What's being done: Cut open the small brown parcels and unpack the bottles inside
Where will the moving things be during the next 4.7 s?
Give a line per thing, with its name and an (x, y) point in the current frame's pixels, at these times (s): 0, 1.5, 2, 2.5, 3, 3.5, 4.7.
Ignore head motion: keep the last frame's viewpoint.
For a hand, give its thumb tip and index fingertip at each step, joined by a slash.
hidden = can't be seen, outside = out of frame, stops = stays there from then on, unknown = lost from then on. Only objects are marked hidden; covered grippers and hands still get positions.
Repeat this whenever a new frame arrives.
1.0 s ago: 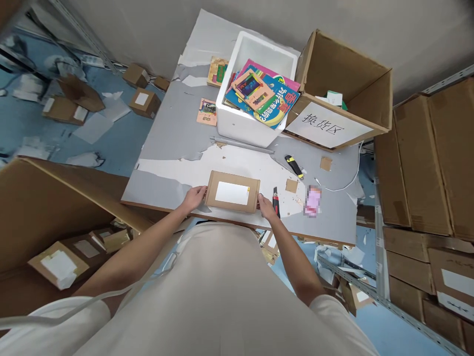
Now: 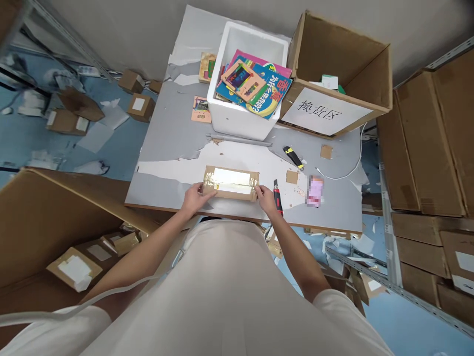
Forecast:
red and black utility knife: (278, 197) (231, 181) (224, 180) (226, 181) (227, 181) (259, 183) (272, 196)
left hand: (214, 191)/(207, 187) (225, 196)/(223, 188) (224, 194)/(223, 186) (223, 193)/(223, 186) (222, 194)/(223, 187) (221, 193)/(223, 188) (229, 197)/(227, 165)
right hand: (257, 187)/(254, 193) (244, 186)/(226, 178) (237, 184)/(218, 177) (236, 186)/(216, 178) (240, 185)/(221, 179) (268, 187)/(251, 181) (273, 201)/(273, 187)

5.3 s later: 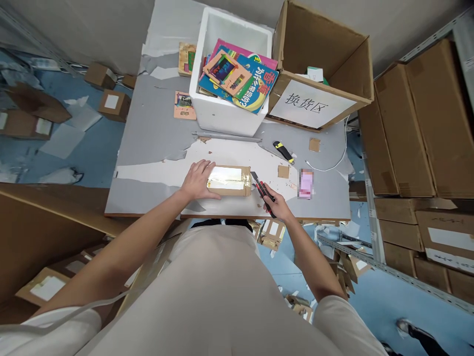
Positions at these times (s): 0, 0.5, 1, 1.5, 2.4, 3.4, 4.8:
red and black utility knife: (263, 194) (266, 192) (267, 200) (261, 200) (242, 194) (249, 199) (264, 191)
right hand: (264, 196)/(265, 183) (266, 196)/(261, 182) (265, 201)/(261, 188) (261, 207)/(259, 192) (242, 191)/(245, 188) (243, 198)/(244, 192) (260, 192)/(255, 179)

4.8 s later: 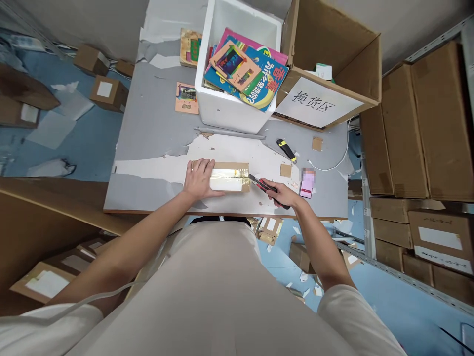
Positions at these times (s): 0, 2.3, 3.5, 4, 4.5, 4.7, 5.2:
red and black utility knife: (268, 190) hidden (249, 174) (224, 177) (269, 183) (279, 189) (269, 195)
left hand: (224, 192)/(215, 160) (201, 187)/(202, 188) (219, 193)/(219, 186) (217, 193)/(219, 186) (217, 193)/(218, 186) (217, 193)/(218, 186) (226, 194)/(223, 160)

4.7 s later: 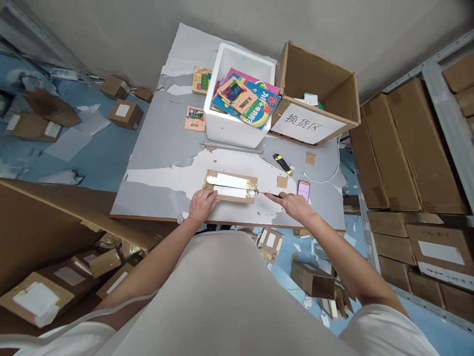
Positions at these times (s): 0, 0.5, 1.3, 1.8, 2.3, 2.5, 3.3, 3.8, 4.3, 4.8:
small brown cardboard parcel: (231, 187) (233, 187) (232, 186) (231, 177) (231, 182) (229, 182) (229, 188) stops
red and black utility knife: (274, 196) (284, 200) (274, 203) (266, 203) (269, 211) (262, 215) (271, 202) (267, 198) (266, 190) (263, 206)
left hand: (217, 200)/(218, 194) (225, 200)/(224, 169) (226, 199)/(223, 169) (227, 188)/(213, 172) (225, 173)/(220, 160) (228, 163)/(227, 154) (223, 200)/(222, 172) stops
right hand: (288, 202)/(269, 193) (266, 204)/(266, 192) (265, 210)/(261, 198) (254, 198)/(255, 194) (255, 208)/(254, 205) (251, 212)/(248, 209) (260, 205)/(264, 192) (260, 206)/(262, 192) (261, 206)/(260, 191) (260, 220)/(256, 206)

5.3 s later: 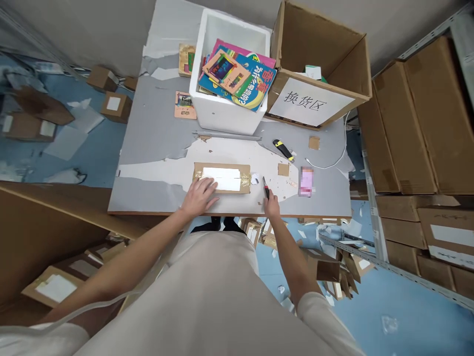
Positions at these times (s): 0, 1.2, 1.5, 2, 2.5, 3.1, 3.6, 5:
small brown cardboard parcel: (221, 179) (220, 172) (221, 176) (223, 178) (222, 178) (220, 176) (217, 173) (195, 150)
red and black utility knife: (267, 190) (251, 204) (243, 210) stops
white and green product box: hidden (215, 179) (215, 179) (215, 179) (215, 179) (205, 181) (197, 176) (228, 197)
left hand: (216, 198)/(218, 184) (198, 195)/(202, 159) (193, 190)/(201, 158) (216, 185)/(219, 186) (206, 200)/(198, 160) (207, 200)/(196, 161) (207, 200)/(196, 162) (210, 193)/(209, 172)
right hand: (268, 200)/(270, 191) (236, 190)/(231, 181) (236, 210)/(235, 207) (233, 183)/(233, 183) (247, 189)/(246, 172) (237, 182)/(225, 169) (217, 184)/(219, 163) (231, 205)/(238, 180)

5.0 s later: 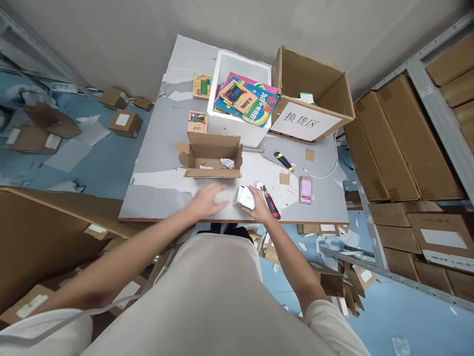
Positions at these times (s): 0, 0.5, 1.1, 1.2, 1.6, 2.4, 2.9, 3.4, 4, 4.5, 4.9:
white and green product box: (244, 198) (245, 200) (246, 202) (247, 202) (247, 200) (243, 201) (244, 199) (248, 213) stops
white bottle with steel lid: hidden hidden hidden (246, 199) (246, 198) (244, 199) (246, 197) (258, 168) (252, 162) (256, 173) (259, 170)
left hand: (225, 196)/(223, 178) (243, 206)/(244, 187) (239, 204)/(251, 189) (237, 205)/(247, 193) (246, 213)/(245, 186) (246, 212)/(244, 181) (247, 209)/(248, 186) (251, 200)/(235, 170) (236, 191)/(234, 173) (238, 206)/(241, 187) (249, 206)/(236, 182)
right hand: (242, 209)/(248, 186) (246, 218)/(245, 214) (249, 208)/(250, 194) (250, 209)/(253, 199) (254, 208)/(254, 203) (250, 204)/(244, 200) (252, 205)/(247, 197) (287, 143)/(288, 139) (280, 133)/(281, 129) (294, 141)/(276, 133) (299, 141)/(284, 132)

